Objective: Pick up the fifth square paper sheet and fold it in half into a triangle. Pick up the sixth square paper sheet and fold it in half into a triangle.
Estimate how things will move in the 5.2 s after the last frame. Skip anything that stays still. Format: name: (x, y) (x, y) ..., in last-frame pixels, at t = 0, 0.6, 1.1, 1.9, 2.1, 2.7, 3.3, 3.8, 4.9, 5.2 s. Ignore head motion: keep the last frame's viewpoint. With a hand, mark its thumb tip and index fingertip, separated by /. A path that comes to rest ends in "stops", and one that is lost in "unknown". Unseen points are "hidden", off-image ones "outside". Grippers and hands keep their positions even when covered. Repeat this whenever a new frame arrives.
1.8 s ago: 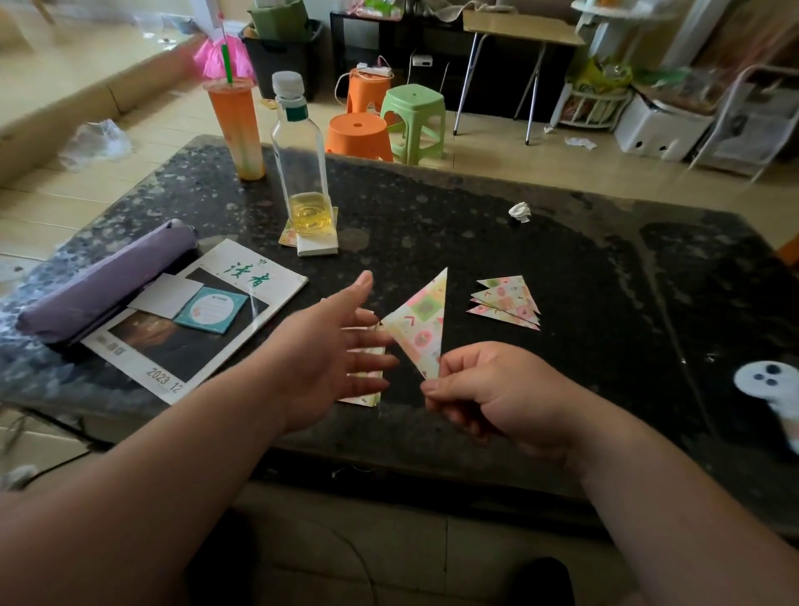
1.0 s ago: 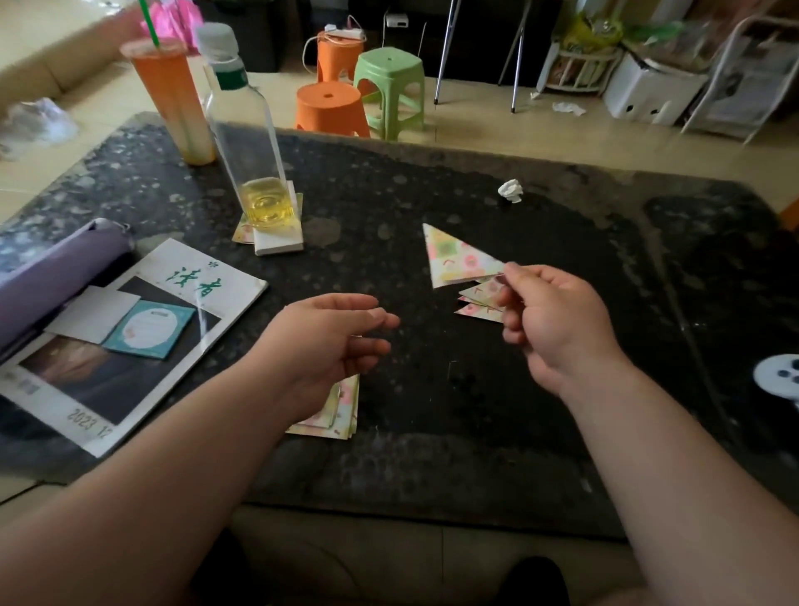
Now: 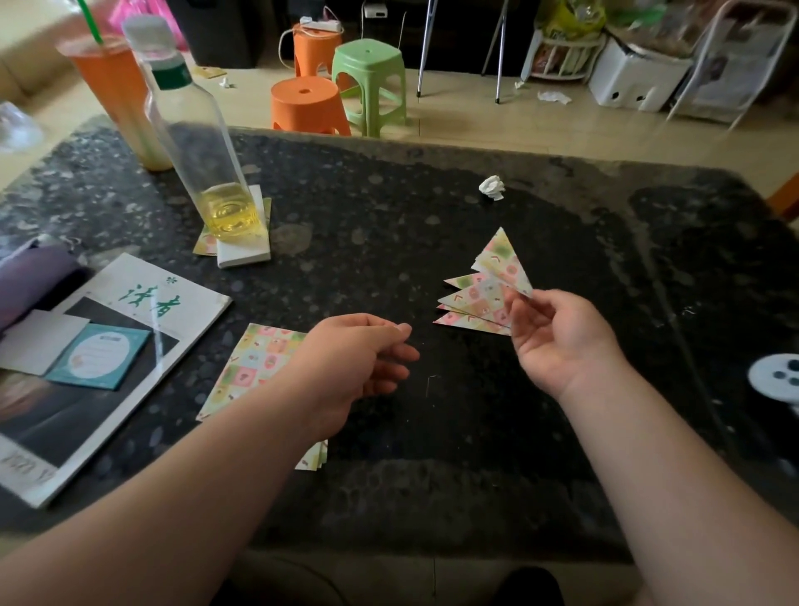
folded patterned paper triangle: (502, 262) (488, 291) stops
patterned paper sheet with white back: (275, 362) (275, 362) (246, 383) (243, 379) (243, 385) (291, 323) (420, 354) (453, 358) (415, 414) (409, 428)
left hand: (409, 329)/(405, 338) (283, 368)/(267, 350) (283, 435)/(252, 376) (272, 405)/(251, 384) (230, 382)/(233, 394) (268, 344)/(287, 343) (359, 362)/(386, 345) (406, 363)/(409, 352) (392, 446)/(410, 439) (401, 474)/(409, 467)
right hand: (524, 294)/(508, 293) (349, 377)/(345, 386) (292, 369)/(290, 374) (288, 364)/(277, 365) (282, 367)/(261, 372) (328, 405)/(330, 389) (459, 346)/(457, 334) (487, 355)/(469, 343) (436, 451)/(429, 440) (424, 469)/(417, 464)

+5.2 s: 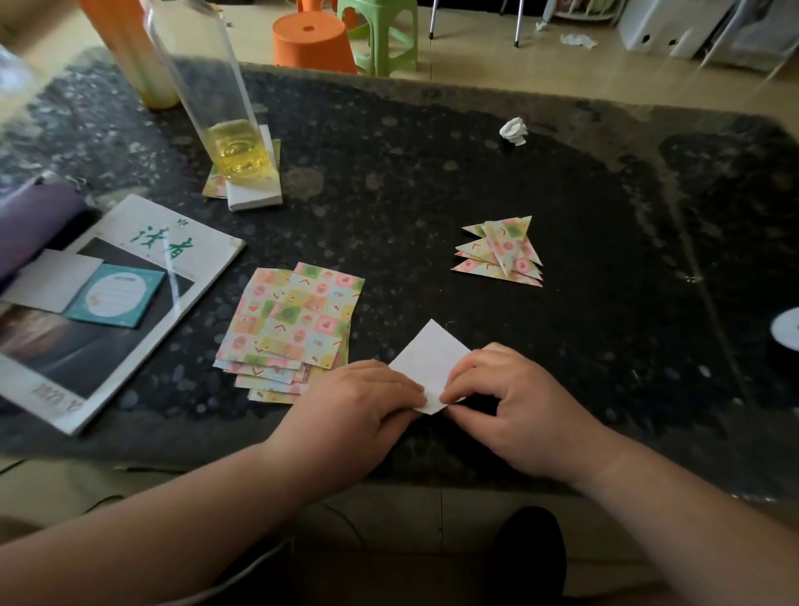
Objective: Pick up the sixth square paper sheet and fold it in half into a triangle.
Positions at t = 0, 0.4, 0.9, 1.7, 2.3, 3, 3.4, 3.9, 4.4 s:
patterned paper sheet with white back: (432, 365) (424, 364) (414, 366) stops
left hand: (423, 408)/(429, 405) (429, 455)/(427, 360) (462, 484)/(434, 375) (466, 470)/(432, 371) (462, 463)/(427, 367) (460, 489)/(423, 384) (457, 486)/(422, 383) (466, 495)/(443, 392) (468, 493)/(443, 391)
right hand: (444, 407)/(437, 401) (429, 374)/(436, 376) (432, 357)/(432, 355) (433, 354)/(433, 347) (433, 355)/(428, 344) (434, 352)/(428, 340) (435, 353)/(426, 339) (435, 353)/(427, 338) (423, 353)/(426, 343)

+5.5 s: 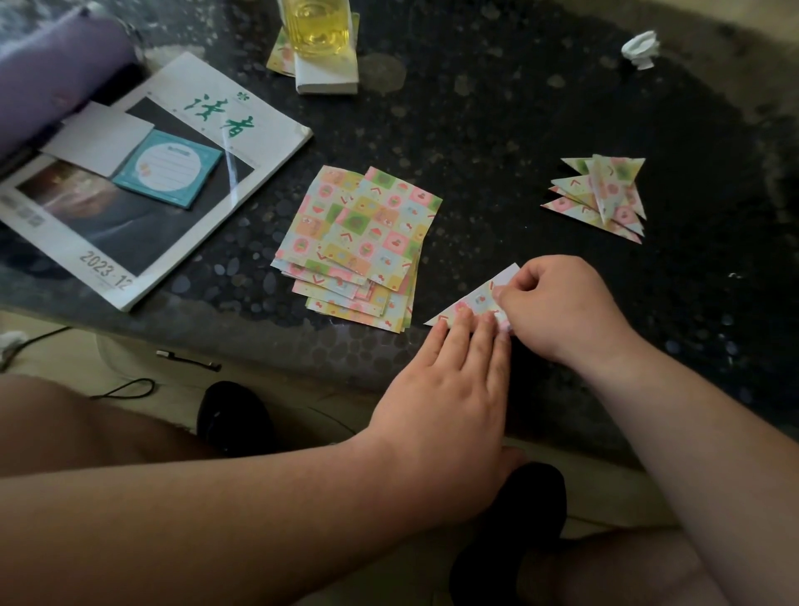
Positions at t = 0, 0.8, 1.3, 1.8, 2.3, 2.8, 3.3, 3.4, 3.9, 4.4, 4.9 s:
patterned paper sheet with white back: (486, 302) (490, 300) (493, 303) (507, 315) (517, 309) (515, 315) (513, 310) (514, 310) (506, 311) stops
left hand: (533, 431)/(508, 317) (529, 415)/(502, 309) (548, 463)/(520, 316) (570, 482)/(546, 326) (533, 447)/(518, 312) (531, 448)/(511, 313) (491, 323)/(472, 319) (495, 325)/(472, 335) (445, 324)/(440, 339) (397, 294)/(391, 328) (458, 314)/(431, 312)
right hand: (499, 285)/(501, 296) (501, 279)/(504, 288) (505, 280)/(504, 285) (533, 324)/(555, 323) (494, 338)/(548, 297) (554, 353)/(589, 338) (509, 335)/(525, 352) (502, 334)/(526, 350) (500, 337)/(534, 349) (496, 336)/(533, 355) (507, 333)/(544, 335)

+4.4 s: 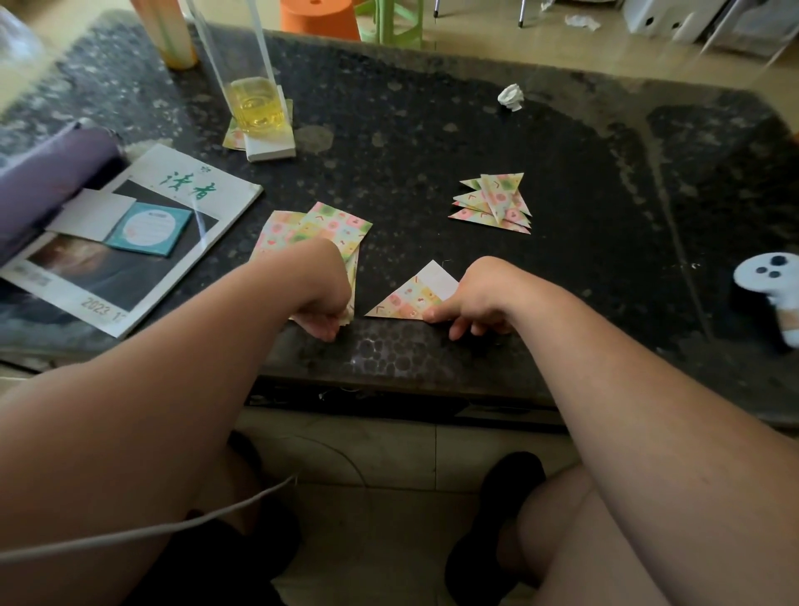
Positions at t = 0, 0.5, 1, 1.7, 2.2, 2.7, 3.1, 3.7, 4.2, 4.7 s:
patterned paper sheet with white back: (421, 296) (425, 295) (423, 298) (424, 299) (421, 298) (451, 285) stops
left hand: (342, 297)/(339, 322) (390, 303)/(370, 306) (455, 362)/(443, 336) (440, 382)/(452, 324) (434, 374)/(441, 320) (434, 354)/(440, 298) (435, 368)/(442, 309) (425, 362)/(441, 312) (439, 389)/(451, 311) (437, 392)/(443, 309)
right hand: (422, 315)/(451, 325) (430, 311)/(461, 310) (453, 297)/(460, 283) (457, 285)/(465, 264) (453, 311)/(432, 235) (463, 311)/(450, 308) (458, 337)/(453, 324) (454, 329)/(456, 333) (454, 316)/(459, 327) (453, 318)/(462, 332)

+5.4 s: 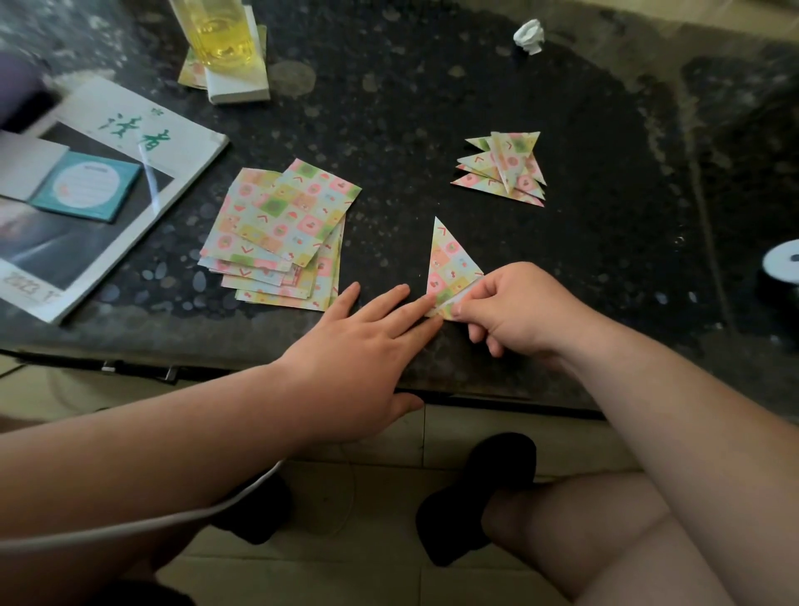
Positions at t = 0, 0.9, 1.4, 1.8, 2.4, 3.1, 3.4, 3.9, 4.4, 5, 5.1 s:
left hand: (432, 394)/(447, 302) (435, 391)/(442, 296) (436, 391)/(443, 296) (432, 393)/(439, 296) (432, 392)/(442, 295) (454, 401)/(455, 295) (460, 414)/(454, 300) (464, 406)/(450, 304) (440, 306)/(423, 297) (420, 306)/(425, 286) (419, 302)/(422, 280)
right hand: (455, 306)/(460, 322) (456, 303)/(459, 321) (456, 303)/(457, 319) (455, 302)/(456, 320) (456, 305)/(459, 322) (455, 309)/(458, 321) (449, 315)/(471, 321) (497, 326)/(512, 327) (450, 311)/(460, 316) (457, 313)/(463, 315) (460, 313)/(467, 314)

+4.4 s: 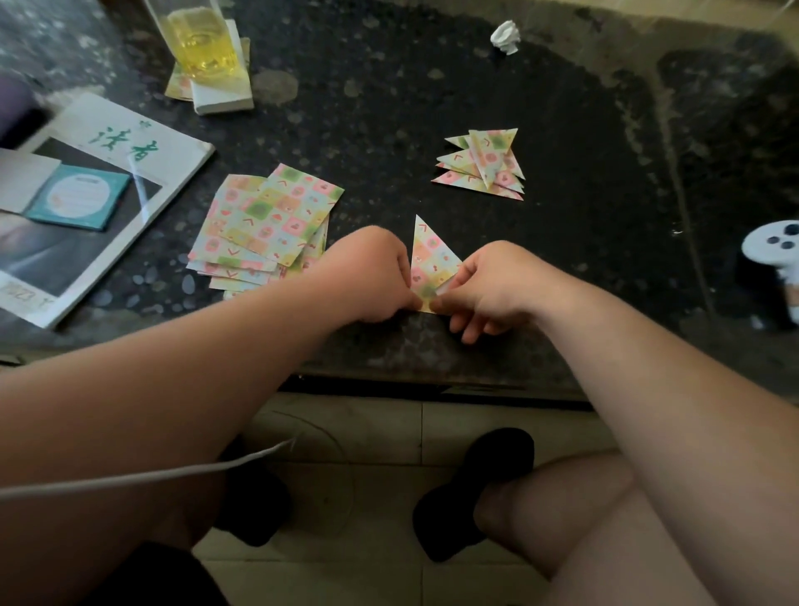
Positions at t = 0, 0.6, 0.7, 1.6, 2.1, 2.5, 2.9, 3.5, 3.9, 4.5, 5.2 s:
patterned paper sheet with white back: (434, 271) (432, 271) (432, 270) (419, 256) (410, 234) (411, 255) (414, 264) (413, 269) (415, 273) (415, 278) (420, 284)
left hand: (422, 299)/(405, 291) (402, 300)/(407, 280) (402, 296)/(403, 275) (397, 266)/(387, 268) (397, 275)/(385, 246) (390, 269)/(378, 249) (373, 283)/(392, 287) (392, 288)/(385, 296) (391, 293)/(388, 291) (439, 399)/(429, 302) (446, 397)/(428, 294)
right hand: (432, 304)/(442, 309) (439, 305)/(445, 307) (442, 305)/(448, 306) (424, 301)/(419, 268) (427, 277)/(415, 253) (431, 280)/(405, 237) (411, 300)/(408, 299) (412, 282)/(414, 274) (415, 283)/(432, 277) (414, 289)/(425, 275) (432, 289)/(432, 274)

